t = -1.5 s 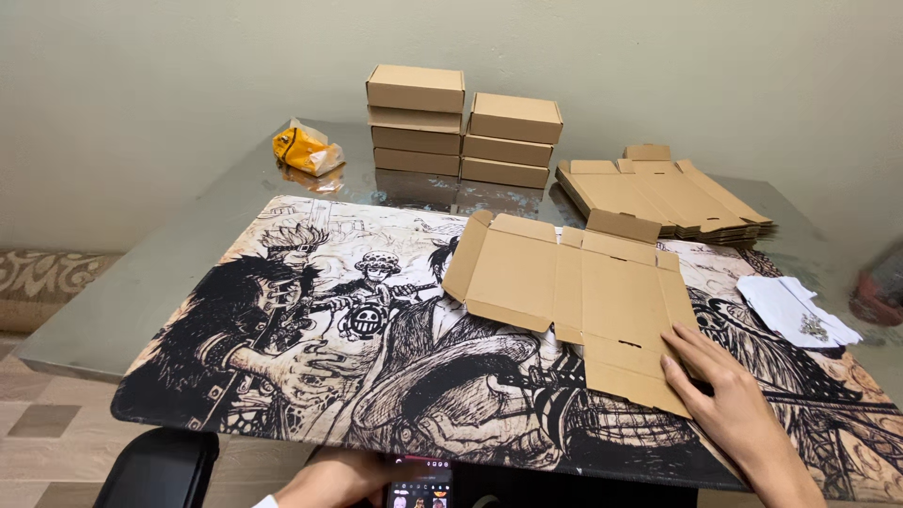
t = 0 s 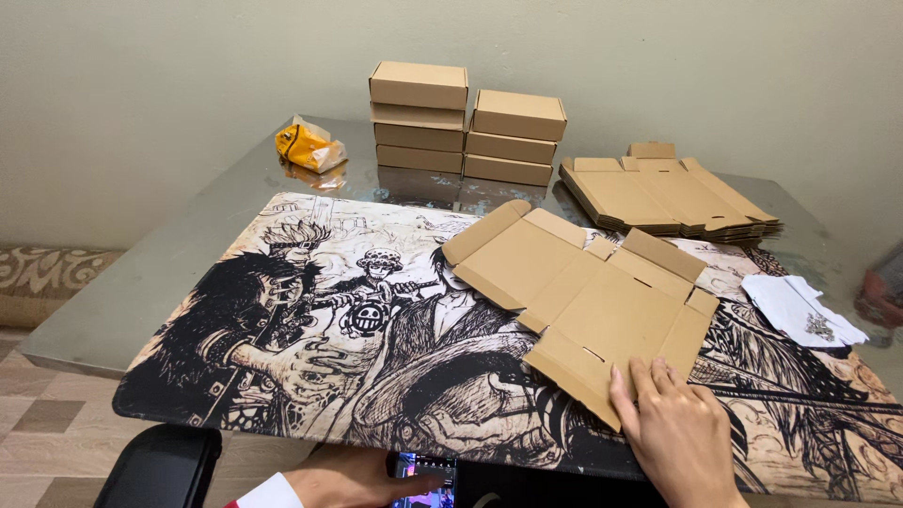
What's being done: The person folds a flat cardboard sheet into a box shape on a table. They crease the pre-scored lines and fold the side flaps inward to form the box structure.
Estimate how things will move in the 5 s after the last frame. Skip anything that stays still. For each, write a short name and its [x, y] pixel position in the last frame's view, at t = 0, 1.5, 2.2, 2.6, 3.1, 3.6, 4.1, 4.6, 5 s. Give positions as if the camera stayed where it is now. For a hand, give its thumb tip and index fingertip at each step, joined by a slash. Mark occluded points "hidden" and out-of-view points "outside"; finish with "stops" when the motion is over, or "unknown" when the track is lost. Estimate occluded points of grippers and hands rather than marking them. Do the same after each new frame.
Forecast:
flat die-cut cardboard sheet: [586, 302] [537, 303] [557, 332] [551, 355] [552, 348] [555, 342] [549, 333] stops
left hand: [438, 478]/[435, 410] [463, 353]/[460, 300] [452, 365]/[471, 303] [466, 312]/[487, 260] [530, 260]/[508, 238] [526, 260]/[502, 237] [525, 254]/[504, 232] [534, 266]/[504, 238] [508, 254]/[504, 239]
right hand: [615, 384]/[635, 368] [561, 251]/[565, 239] [584, 285]/[619, 287] [565, 253]/[588, 246] [564, 249]/[583, 240] [580, 257]/[596, 247] [592, 257]/[593, 256] [587, 259]/[592, 261] [574, 261]/[600, 260]

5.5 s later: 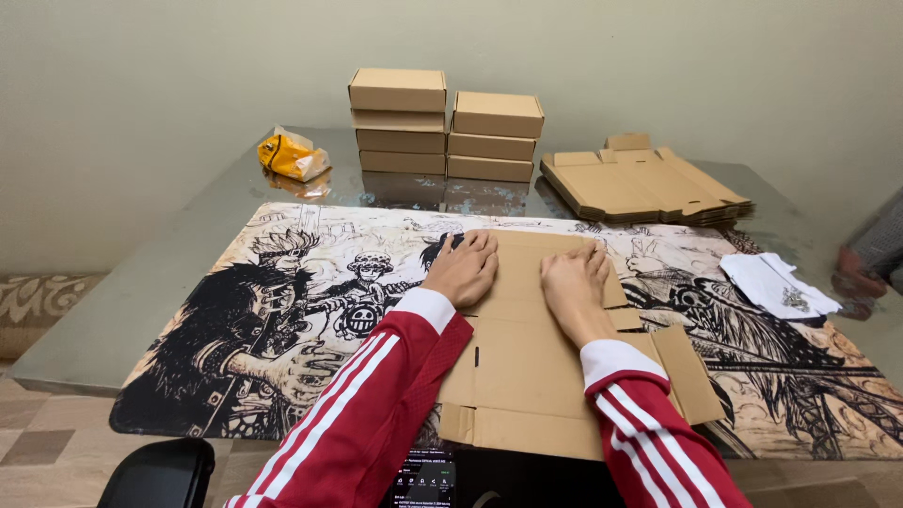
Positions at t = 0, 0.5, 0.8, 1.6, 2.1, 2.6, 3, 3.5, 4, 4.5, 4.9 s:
flat die-cut cardboard sheet: [533, 327] [534, 326] [534, 326] [535, 329] [535, 328] [534, 330] [537, 330] [517, 322] [521, 320] [515, 313] [515, 313]
left hand: [495, 254]/[499, 241] [500, 238]/[501, 239] [493, 233]/[495, 224] [502, 234]/[499, 217] [505, 239]/[496, 221] [508, 243]/[496, 230] [514, 248]/[498, 236] [520, 235]/[480, 232] [509, 242]/[491, 236] [494, 249]/[490, 234] [491, 253]/[484, 235]
right hand: [553, 259]/[586, 251] [530, 254]/[541, 267] [518, 251]/[535, 263] [482, 269]/[489, 270] [482, 286]/[483, 268] [478, 293]/[487, 249] [486, 297]/[495, 248] [476, 289]/[484, 242] [503, 293]/[512, 246] [498, 282]/[509, 237] [497, 273]/[508, 239]

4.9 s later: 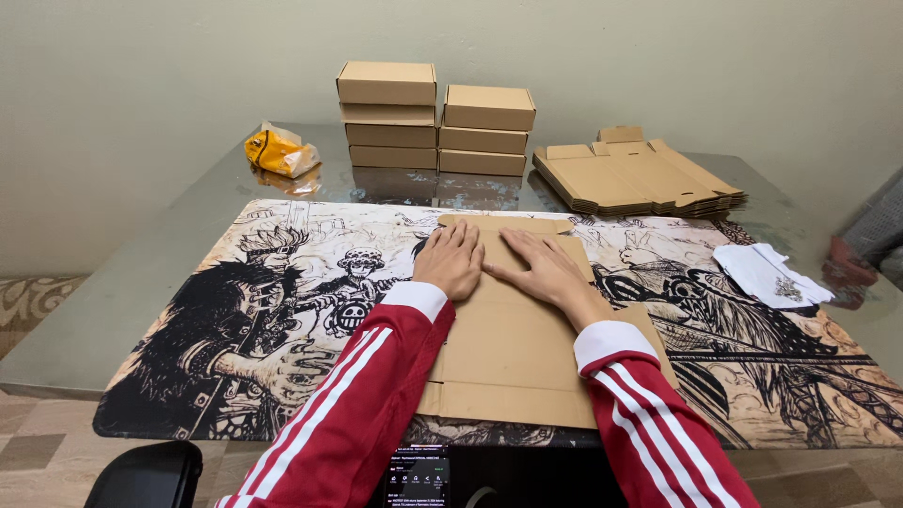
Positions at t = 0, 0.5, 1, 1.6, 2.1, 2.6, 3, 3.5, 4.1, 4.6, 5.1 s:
left hand: [482, 246]/[476, 228] [484, 245]/[473, 227] [482, 248]/[474, 232] [475, 228]/[470, 225] [482, 229]/[468, 224] [489, 232]/[468, 225] [491, 230]/[469, 224] [480, 244]/[469, 226] [489, 251]/[480, 231] [488, 245]/[483, 228] [496, 259]/[479, 234]
right hand: [488, 266]/[499, 232] [524, 238]/[547, 224] [513, 244]/[547, 231] [471, 250]/[493, 232] [466, 271]/[464, 243] [462, 274]/[472, 239] [483, 274]/[501, 232] [485, 276]/[499, 231] [507, 278]/[523, 236] [513, 257]/[532, 232] [531, 250]/[551, 231]

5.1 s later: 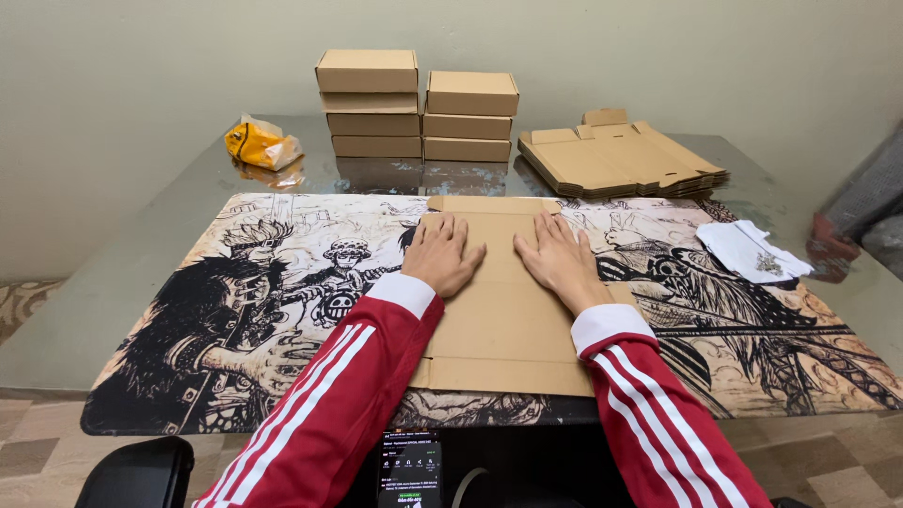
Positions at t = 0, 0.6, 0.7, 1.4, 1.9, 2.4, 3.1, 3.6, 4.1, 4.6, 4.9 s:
flat die-cut cardboard sheet: [495, 285] [498, 282] [499, 282] [496, 278] [491, 270] [493, 264] stops
left hand: [483, 247]/[466, 222] [481, 242]/[461, 220] [471, 242]/[456, 238] [477, 245]/[455, 220] [473, 240]/[452, 220] [470, 246]/[465, 227] [470, 246]/[464, 226] [461, 268]/[447, 242] stops
right hand: [517, 237]/[537, 217] [526, 237]/[546, 221] [531, 244]/[547, 243] [518, 245]/[543, 230] [525, 251]/[543, 254] [528, 243]/[540, 237] [539, 261]/[553, 248] [539, 259]/[552, 282] [528, 264]/[531, 276] [527, 261]/[524, 276] [509, 257]/[521, 282]

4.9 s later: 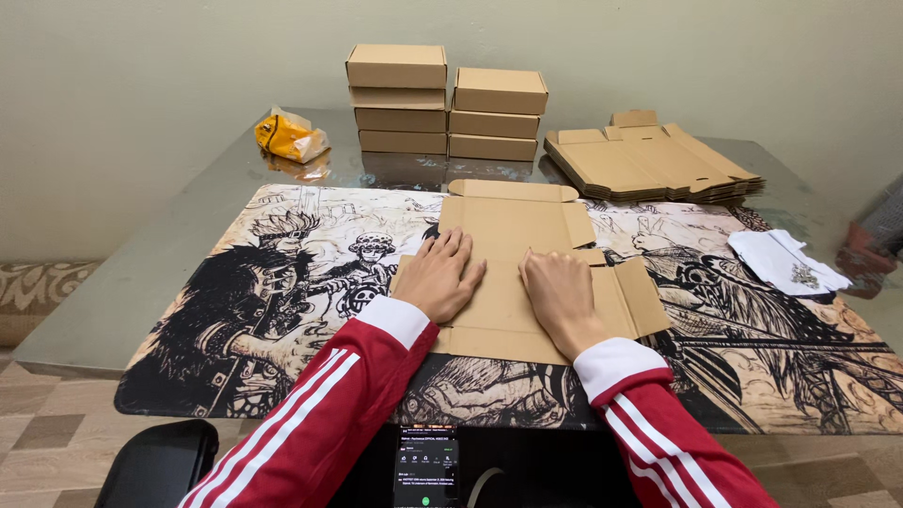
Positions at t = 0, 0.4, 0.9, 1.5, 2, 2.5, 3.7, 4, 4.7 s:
flat die-cut cardboard sheet: [514, 261] [512, 262] [519, 273] [554, 279] [578, 283] [557, 290] [545, 290] [525, 272] [525, 276]
left hand: [484, 265]/[470, 238] [484, 265]/[471, 239] [494, 273]/[485, 250] [425, 261]/[427, 247] [418, 420]/[448, 323] [470, 310]/[474, 287] [476, 288]/[489, 265] [463, 280]/[471, 254] [462, 289]/[462, 261]
right hand: [531, 256]/[542, 282] [509, 262]/[522, 279] [509, 281]/[514, 286] [557, 299]/[540, 275] [597, 301]/[588, 280] [576, 307]/[564, 287] [504, 302]/[487, 275] [479, 277]/[463, 263] [482, 298]/[466, 277]

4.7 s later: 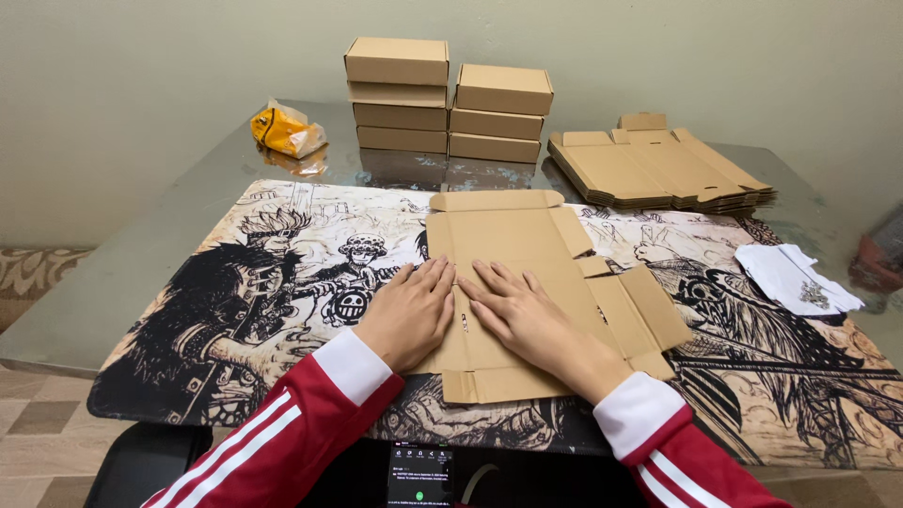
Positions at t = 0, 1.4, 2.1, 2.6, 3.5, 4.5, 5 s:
flat die-cut cardboard sheet: [519, 286] [500, 289] stops
left hand: [453, 298]/[455, 268] [521, 237]/[516, 236] [517, 237]/[515, 232] [517, 245]/[517, 232] [516, 249]/[516, 232] [536, 261]/[517, 232] [533, 264]/[529, 236]
right hand: [473, 308]/[458, 284] [517, 250]/[516, 237] [519, 247]/[534, 228] [542, 245]/[546, 230] [553, 246]/[567, 230] [596, 261]/[594, 245] [593, 258]/[590, 242]

